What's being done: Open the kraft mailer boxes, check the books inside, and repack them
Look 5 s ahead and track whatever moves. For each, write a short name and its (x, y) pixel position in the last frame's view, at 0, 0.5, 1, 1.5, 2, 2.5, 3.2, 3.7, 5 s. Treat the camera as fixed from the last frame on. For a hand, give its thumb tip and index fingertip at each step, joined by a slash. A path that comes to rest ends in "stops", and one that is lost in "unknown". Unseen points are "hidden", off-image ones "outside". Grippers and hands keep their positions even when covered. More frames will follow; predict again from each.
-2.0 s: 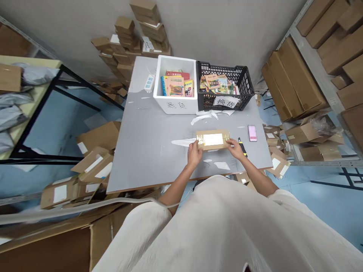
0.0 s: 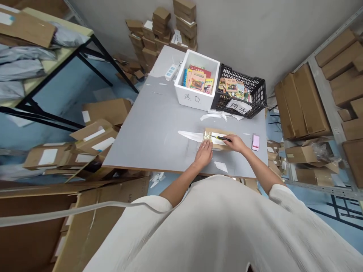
black and yellow utility knife: (222, 138) (216, 138) (216, 137) (222, 138) (233, 141) (247, 143) (247, 148) (239, 143) (238, 148)
left hand: (211, 151)/(213, 142) (211, 152)/(213, 142) (211, 152)/(213, 143) (210, 152)/(213, 140) (211, 152)/(211, 141) (210, 150)/(211, 140) (222, 148)/(223, 142) (217, 149)/(220, 142) (219, 140)/(223, 133)
right hand: (223, 140)/(221, 138) (218, 139)/(217, 138) (218, 138)/(217, 138) (225, 139)/(224, 139) (234, 142)/(233, 142) (248, 145)/(247, 145) (246, 149)/(244, 149) (241, 144)/(238, 144) (238, 150)/(235, 147)

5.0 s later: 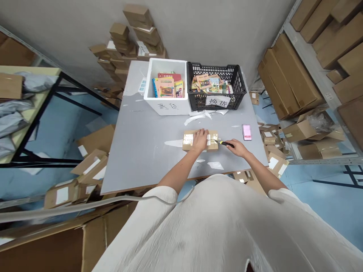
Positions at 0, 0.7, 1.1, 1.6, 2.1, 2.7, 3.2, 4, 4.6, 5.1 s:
black and yellow utility knife: (225, 144) (223, 143) (231, 138) (221, 134) (214, 134) (221, 135) (221, 137) (222, 140) (218, 141) (223, 146)
left hand: (206, 140)/(209, 131) (207, 141)/(209, 130) (207, 142)/(208, 132) (207, 146)/(206, 138) (197, 146)/(197, 142) (213, 143)/(207, 134) (203, 150)/(209, 136) (202, 152)/(208, 142) stops
right hand: (227, 145)/(224, 143) (225, 147)/(222, 142) (232, 142)/(230, 137) (221, 136)/(220, 133) (214, 137)/(214, 134) (219, 139)/(220, 137) unknown

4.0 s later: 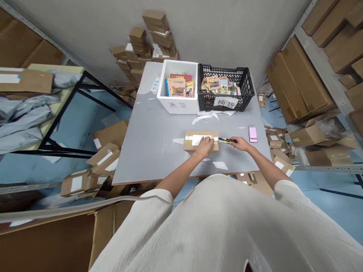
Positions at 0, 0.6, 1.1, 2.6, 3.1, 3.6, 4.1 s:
left hand: (208, 151)/(214, 142) (208, 151)/(214, 143) (208, 152)/(214, 143) (210, 140)/(211, 133) (210, 140)/(211, 133) (210, 143)/(210, 134) (196, 152)/(190, 138)
right hand: (229, 143)/(228, 142) (226, 143)/(226, 145) (228, 148)/(227, 149) (227, 148)/(224, 143) (226, 148)/(223, 142) (234, 144)/(233, 139) (220, 144)/(220, 140)

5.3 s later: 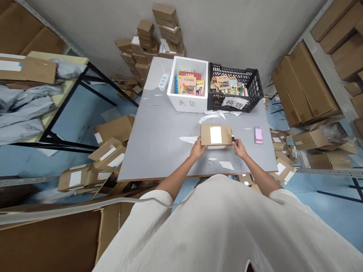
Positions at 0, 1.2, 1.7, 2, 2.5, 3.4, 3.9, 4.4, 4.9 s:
black and yellow utility knife: (233, 138) (221, 138) (214, 136) (213, 136) (214, 136) (222, 138) (234, 138) (247, 140) (247, 142)
left hand: (205, 146)/(201, 135) (208, 149)/(212, 142) (208, 150)/(212, 141) (208, 150)/(213, 141) (207, 150)/(212, 142) (209, 147)/(212, 139) (208, 147)/(211, 139) (206, 146)/(209, 140) (224, 148)/(225, 140)
right hand: (233, 141)/(232, 140) (222, 138)/(220, 137) (214, 136)/(215, 137) (214, 137)/(214, 137) (214, 137)/(215, 138) (222, 138)/(223, 140) (234, 139)/(235, 141) (247, 141)/(248, 144) (248, 143)/(248, 147)

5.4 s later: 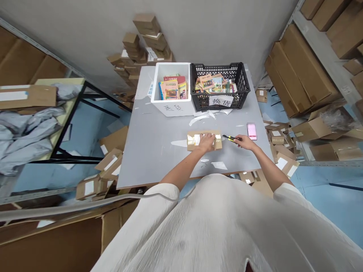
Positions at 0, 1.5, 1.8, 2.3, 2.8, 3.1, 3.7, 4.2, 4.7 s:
black and yellow utility knife: (233, 139) (233, 146) (235, 141) (228, 141) (228, 141) (229, 140) (230, 134) (212, 132) (218, 137)
left hand: (214, 150)/(214, 140) (213, 149)/(215, 139) (213, 141)/(214, 133) (211, 140)/(214, 129) (212, 138)/(213, 129) (212, 138)/(212, 130) (212, 141)/(211, 132) (206, 148)/(206, 141) (201, 143)/(204, 139)
right hand: (233, 140)/(234, 141) (231, 147)/(233, 149) (233, 142)/(235, 143) (231, 144)/(227, 140) (230, 143)/(227, 139) (231, 143)/(228, 138) (231, 137)/(230, 132) (215, 136)/(213, 131) (218, 140)/(218, 137)

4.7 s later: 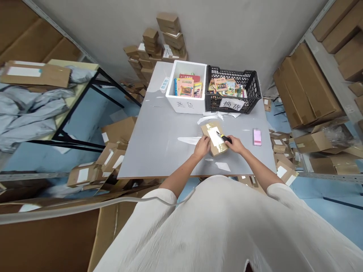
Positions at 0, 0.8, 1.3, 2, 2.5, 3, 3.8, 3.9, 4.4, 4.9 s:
small kraft mailer box with white labels: (214, 138) (211, 139) (207, 140) stops
black and yellow utility knife: (225, 138) (230, 137) (229, 143) (233, 143) (229, 141) (234, 148) (232, 147) stops
left hand: (209, 143)/(211, 139) (218, 150)/(221, 135) (215, 151)/(220, 142) (214, 151)/(219, 141) (214, 151)/(219, 142) (215, 151)/(219, 142) (214, 143)/(220, 133) stops
right hand: (225, 142)/(225, 139) (229, 140)/(230, 138) (225, 142)/(226, 142) (235, 145)/(234, 146) (233, 142)/(230, 142) (233, 149)/(232, 150) (233, 150)/(230, 144) stops

